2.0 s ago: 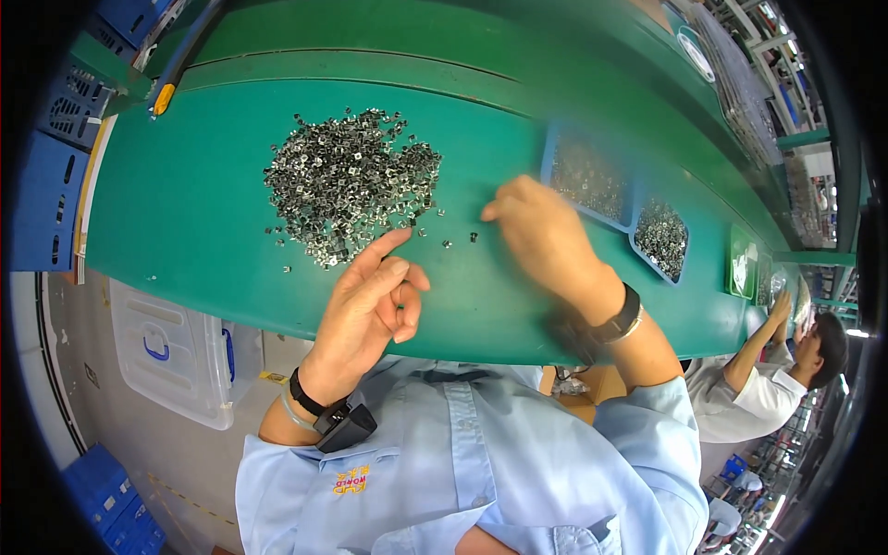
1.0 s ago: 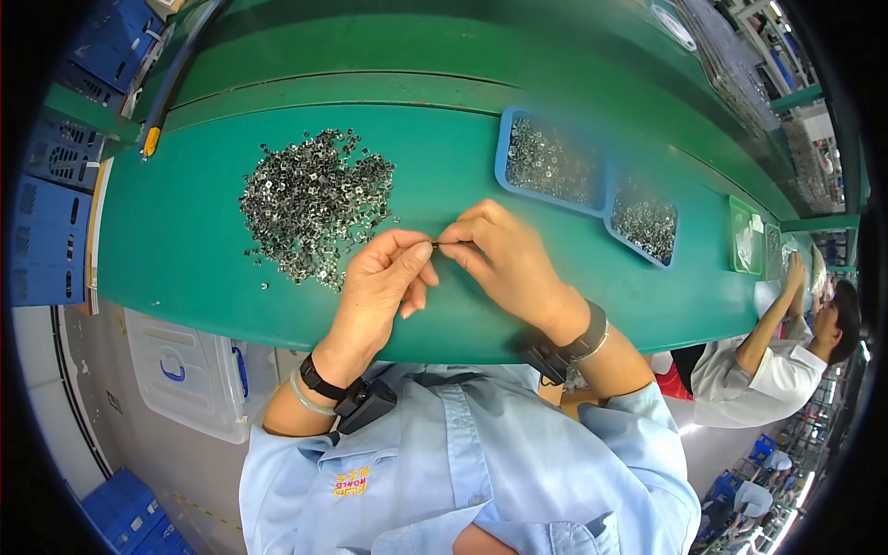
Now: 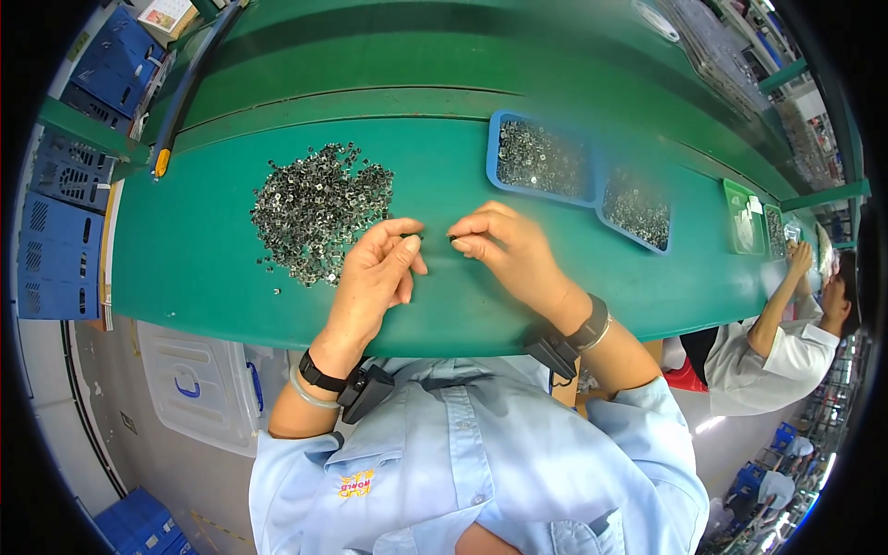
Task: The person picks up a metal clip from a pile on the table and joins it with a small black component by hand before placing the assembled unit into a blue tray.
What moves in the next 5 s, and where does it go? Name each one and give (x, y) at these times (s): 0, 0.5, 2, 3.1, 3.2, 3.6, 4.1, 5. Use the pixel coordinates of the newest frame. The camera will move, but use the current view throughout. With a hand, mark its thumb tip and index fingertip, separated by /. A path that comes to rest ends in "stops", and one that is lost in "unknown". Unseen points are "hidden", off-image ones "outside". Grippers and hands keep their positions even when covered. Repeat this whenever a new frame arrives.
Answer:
small black component: (452, 239) (461, 246) (471, 257) (479, 281) (479, 282) (480, 268) stops
small metal clip: (407, 236) (455, 244) (465, 255) hidden hidden (472, 268) (471, 266) (477, 263)
left hand: (416, 236)/(424, 245) (442, 241)/(456, 253) (450, 247)/(462, 256) (462, 267)/(467, 271) (460, 266)/(466, 271) (461, 260)/(468, 268) stops
right hand: (458, 248)/(455, 234) (465, 258)/(464, 238) (473, 266)/(479, 253) (482, 284)/(489, 270) stops

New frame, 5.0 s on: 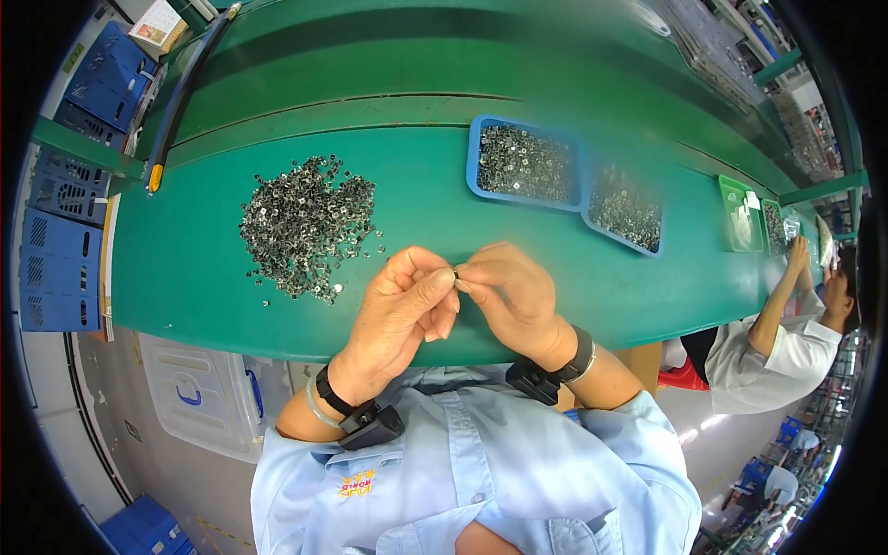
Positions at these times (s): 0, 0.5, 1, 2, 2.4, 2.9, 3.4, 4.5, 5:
right hand: (459, 283)/(465, 275) (470, 284)/(471, 273) (466, 289)/(470, 277) (463, 287)/(464, 277) (463, 286)/(463, 275) (462, 286)/(465, 274) (464, 280)/(466, 266) (515, 174)/(516, 164) (403, 265)/(402, 253)

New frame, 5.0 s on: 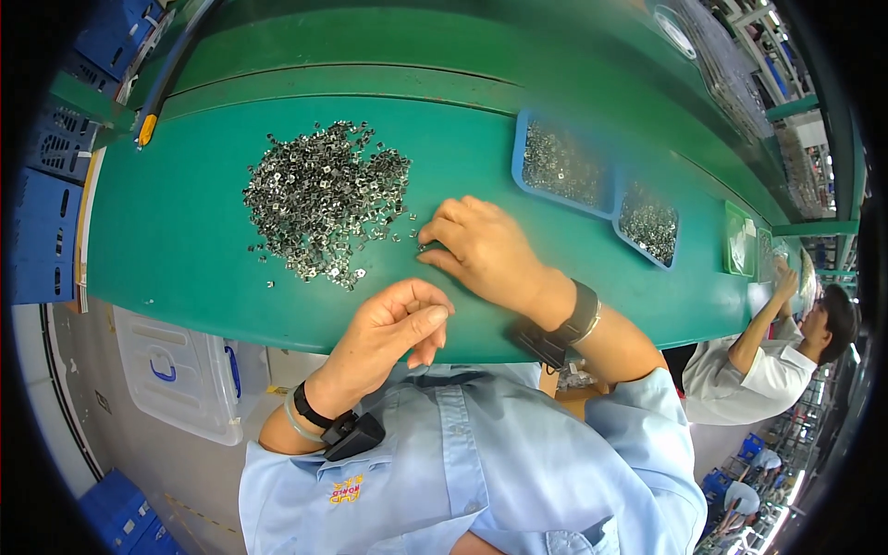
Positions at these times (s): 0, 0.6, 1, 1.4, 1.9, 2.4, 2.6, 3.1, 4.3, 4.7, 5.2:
small dark metal clip: (422, 248) (480, 273) (511, 270) (516, 261) (509, 270) (523, 273) (531, 278) (538, 289) (545, 297) (544, 299) (542, 281)
left hand: (439, 307)/(446, 310) (454, 270)/(466, 269) (477, 265)/(501, 259) (481, 261)/(501, 254) (475, 262)/(485, 263) (486, 263)/(492, 266) (491, 266)/(493, 270) (495, 274)/(495, 279) (495, 283)/(506, 285) (495, 284)/(505, 284) (499, 271)/(508, 277)
right hand: (433, 253)/(434, 240) (476, 280)/(477, 260) (498, 272)/(503, 255) (501, 270)/(508, 250) (495, 278)/(500, 257) (503, 276)/(508, 265) (506, 281)/(513, 268) (506, 293)/(515, 281) (519, 296)/(528, 284) (518, 300)/(525, 287) (518, 285)/(524, 272)

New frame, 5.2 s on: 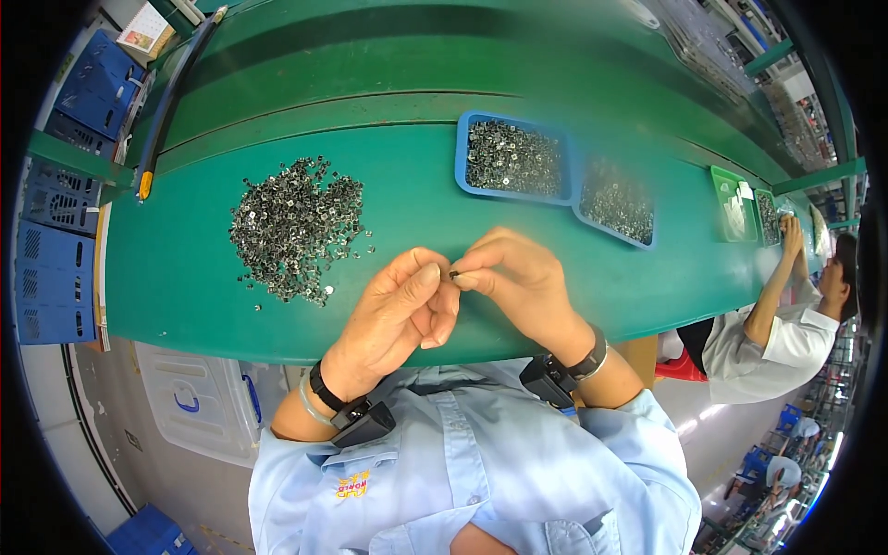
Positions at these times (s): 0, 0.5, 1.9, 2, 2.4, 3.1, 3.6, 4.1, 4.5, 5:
small dark metal clip: (372, 248) (372, 248) (372, 248) (372, 248) (372, 248) (372, 248) (372, 248) (376, 260) (425, 279) (441, 275)
left hand: (431, 271)/(445, 277) (437, 274)/(447, 272) (434, 271)/(444, 294) (435, 272)/(444, 296) (437, 270)/(448, 289) (433, 258)/(444, 273) (399, 299)/(411, 300) (361, 276)/(378, 275) (404, 271)/(426, 281) (417, 266)/(443, 277)
right hand: (459, 283)/(462, 270) (456, 283)/(460, 273) (454, 296)/(460, 284) (455, 298)/(460, 285) (455, 290)/(460, 280) (453, 267)/(455, 257) (429, 201)/(431, 189) (387, 262)/(384, 245) (433, 289)/(433, 269) (452, 281)/(453, 266)

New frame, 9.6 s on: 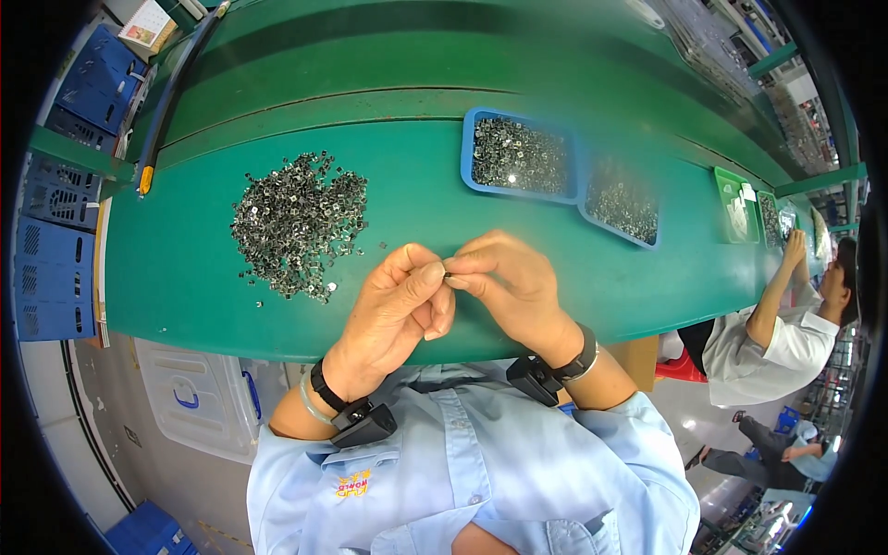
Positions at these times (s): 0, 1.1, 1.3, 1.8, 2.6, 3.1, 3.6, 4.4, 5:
small dark metal clip: (447, 275) (450, 263) (468, 212) hidden hidden hidden hidden hidden hidden
small dark metal clip: (383, 246) (383, 246) (383, 246) (383, 246) (432, 267) (439, 255) (446, 260) (448, 277) (451, 281)
left hand: (430, 262)/(436, 278) (434, 255)/(444, 262) (391, 234)/(412, 234) (312, 256)/(328, 246) (413, 265)/(431, 264) (422, 256)/(442, 252) (431, 256)/(444, 257) (433, 271)/(442, 267) (428, 271)/(446, 272)
right hand: (452, 282)/(452, 269) (452, 277)/(453, 264) (477, 217)/(477, 205) (406, 247)/(401, 231) (442, 274)/(434, 256) (450, 267)/(447, 247) (453, 268)/(455, 253) (459, 283)/(458, 269) (460, 288)/(462, 273)

